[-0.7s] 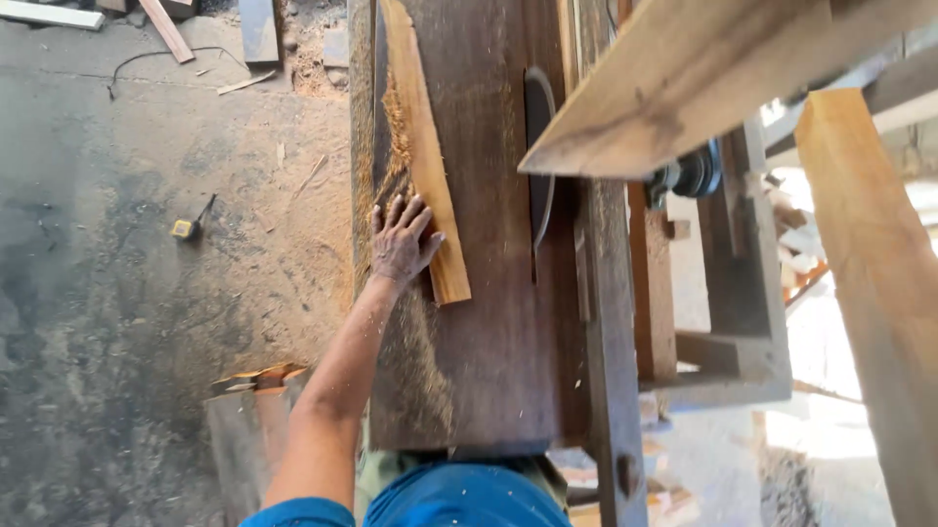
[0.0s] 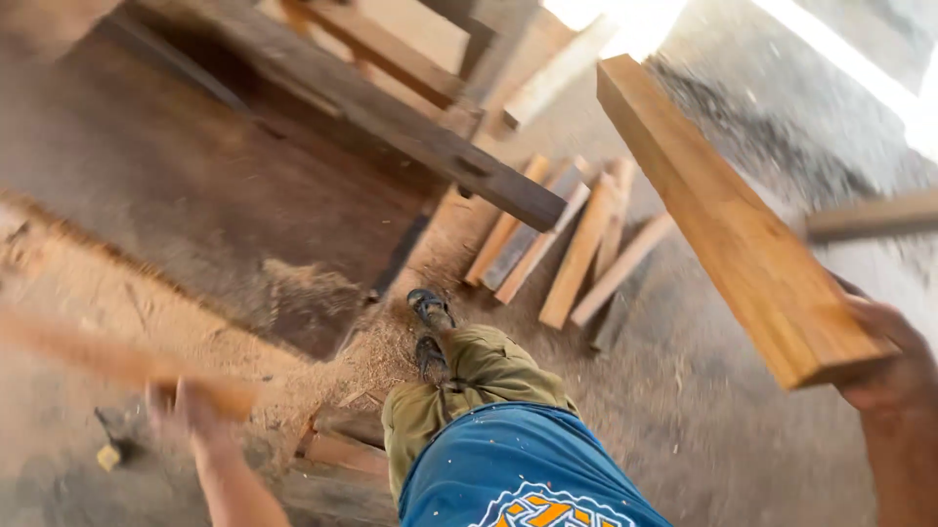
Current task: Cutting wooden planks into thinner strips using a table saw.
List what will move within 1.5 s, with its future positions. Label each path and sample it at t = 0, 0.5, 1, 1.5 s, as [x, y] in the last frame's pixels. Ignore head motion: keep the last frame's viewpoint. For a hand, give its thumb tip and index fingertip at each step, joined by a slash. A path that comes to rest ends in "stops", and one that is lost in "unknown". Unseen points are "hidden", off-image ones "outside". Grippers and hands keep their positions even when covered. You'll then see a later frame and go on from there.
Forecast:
thin wooden offcut strip: [117, 362] [299, 489] outside outside
thick yellow-orange wooden beam: [733, 227] [693, 372] [590, 362] [575, 427]
right hand: [851, 303]/[807, 280] [729, 375]/[707, 381] [626, 365]/[616, 366] [592, 425]/[582, 415]

